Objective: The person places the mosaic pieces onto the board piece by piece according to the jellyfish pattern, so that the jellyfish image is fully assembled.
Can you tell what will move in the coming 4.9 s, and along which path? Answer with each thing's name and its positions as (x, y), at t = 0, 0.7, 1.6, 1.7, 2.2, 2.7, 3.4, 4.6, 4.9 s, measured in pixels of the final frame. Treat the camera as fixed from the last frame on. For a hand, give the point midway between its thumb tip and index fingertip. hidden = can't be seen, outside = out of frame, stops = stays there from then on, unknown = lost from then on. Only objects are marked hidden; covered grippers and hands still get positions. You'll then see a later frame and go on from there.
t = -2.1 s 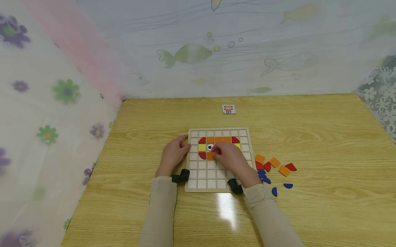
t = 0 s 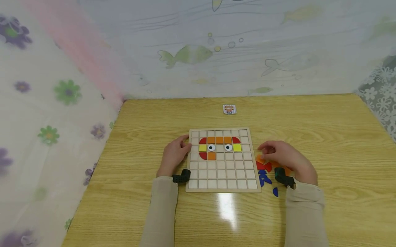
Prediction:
orange square tile: (260, 158) (260, 158) (252, 149) (247, 149) (232, 151) (222, 155) stops
right hand: (257, 154) (257, 155) (249, 144) (244, 145) (230, 149) (222, 153) (219, 154) (250, 147) (259, 150)

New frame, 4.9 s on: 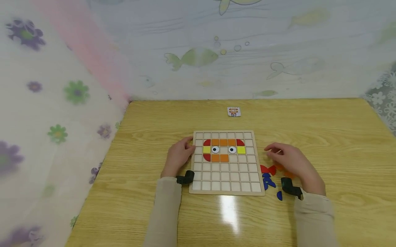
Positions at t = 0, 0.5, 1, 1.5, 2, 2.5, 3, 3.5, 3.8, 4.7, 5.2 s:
orange square tile: (279, 167) (280, 167) (278, 163) (277, 159) (263, 153) (244, 154) (235, 155) (233, 158) stops
right hand: (264, 153) (274, 159) (275, 164) (274, 157) (258, 152) (241, 153) (234, 153) (232, 157) (232, 157) (260, 145) (266, 154)

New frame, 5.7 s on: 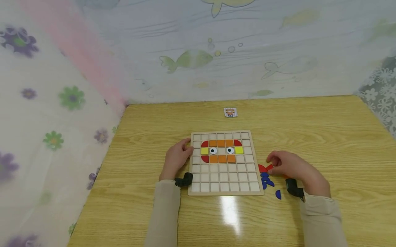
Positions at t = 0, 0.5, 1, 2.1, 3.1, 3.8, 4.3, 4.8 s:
red quarter-circle tile: (270, 167) (271, 160) (269, 156) (243, 154) (239, 158) stops
right hand: (265, 167) (268, 161) (266, 157) (242, 152) (238, 158) (238, 155) (237, 158) (237, 159)

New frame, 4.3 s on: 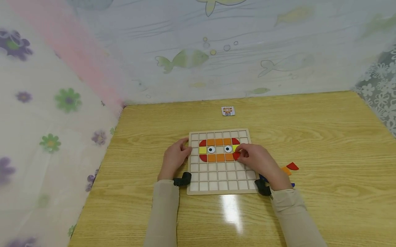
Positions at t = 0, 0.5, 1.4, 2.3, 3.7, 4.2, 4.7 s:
orange square tile: (286, 171) (286, 171) (286, 171) (286, 171) (272, 163) (250, 157) (235, 157)
right hand: (235, 156) (235, 158) (252, 147) (282, 164) (266, 161) (246, 156) (232, 155)

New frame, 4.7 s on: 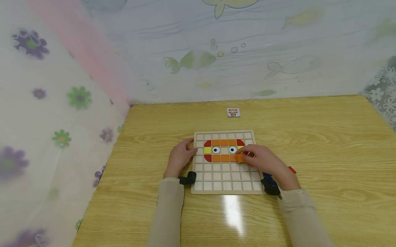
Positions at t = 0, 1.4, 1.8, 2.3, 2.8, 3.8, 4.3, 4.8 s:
orange square tile: (240, 158) (225, 166) stops
red quarter-circle tile: (266, 168) (266, 168) (266, 168) (266, 168) (266, 168) (265, 161) stops
right hand: (237, 156) (224, 164) (224, 164) (240, 155) (257, 158) (261, 161) stops

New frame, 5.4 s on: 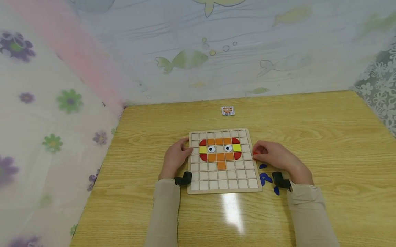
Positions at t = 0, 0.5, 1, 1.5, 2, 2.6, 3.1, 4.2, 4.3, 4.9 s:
red quarter-circle tile: (255, 154) (241, 161) (233, 163) (229, 165) stops
red quarter-circle tile: (285, 167) (285, 167) (285, 167) (285, 167) (285, 167) (285, 167) (285, 167) (283, 165) (284, 164) (283, 154)
right hand: (251, 155) (238, 158) (229, 161) (225, 163) (226, 160) (243, 151) (258, 148) (278, 162) (279, 162) (278, 155)

